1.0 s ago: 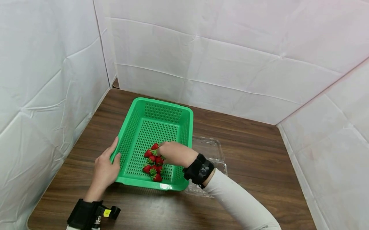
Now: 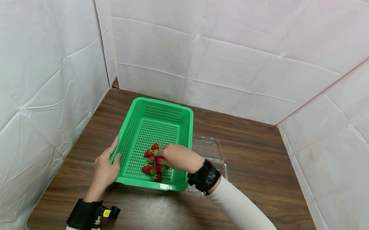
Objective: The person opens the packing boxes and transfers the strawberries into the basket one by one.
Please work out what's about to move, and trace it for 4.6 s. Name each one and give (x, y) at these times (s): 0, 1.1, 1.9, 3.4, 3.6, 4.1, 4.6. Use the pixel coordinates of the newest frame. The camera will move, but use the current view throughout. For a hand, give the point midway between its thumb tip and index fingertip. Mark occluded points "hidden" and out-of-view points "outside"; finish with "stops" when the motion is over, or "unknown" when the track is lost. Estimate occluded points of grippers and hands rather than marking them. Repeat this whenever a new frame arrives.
red strawberry: hidden (215, 183) (215, 183) (213, 183) (212, 183) (210, 180) (206, 169)
right hand: (163, 160) (214, 171) (217, 183) (213, 184) (211, 182) (209, 178) (204, 171)

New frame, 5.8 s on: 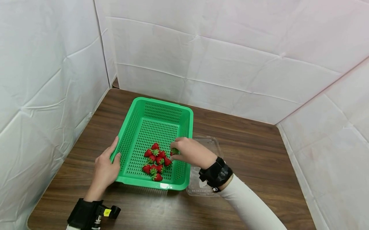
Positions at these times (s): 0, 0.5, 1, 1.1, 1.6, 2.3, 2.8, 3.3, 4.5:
red strawberry: (174, 152) (165, 154) (168, 160) (169, 161) (173, 168) stops
right hand: (173, 156) (166, 158) (163, 162) (163, 163) (162, 161) (171, 155) (198, 157) (214, 173) (215, 187)

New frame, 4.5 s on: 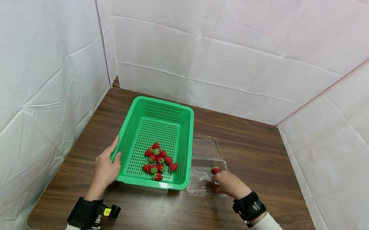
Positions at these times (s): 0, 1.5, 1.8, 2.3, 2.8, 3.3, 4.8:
red strawberry: (216, 188) (207, 168) (203, 162) (191, 154) (176, 153) (166, 157) (168, 177)
right hand: (216, 187) (204, 168) (200, 162) (188, 153) (176, 154) (165, 159) (166, 156)

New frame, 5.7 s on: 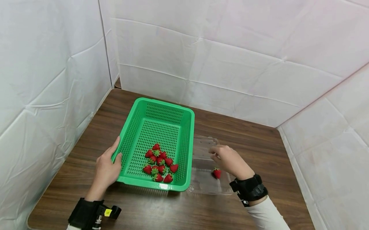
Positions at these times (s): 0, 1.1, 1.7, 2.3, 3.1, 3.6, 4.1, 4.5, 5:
red strawberry: (217, 173) (217, 172) (217, 173) (216, 181) (207, 162) (195, 155) (180, 155) (168, 159) hidden
right hand: (210, 155) (215, 174) (215, 173) (216, 178) (206, 163) (196, 157) (181, 156) (172, 158) (164, 161)

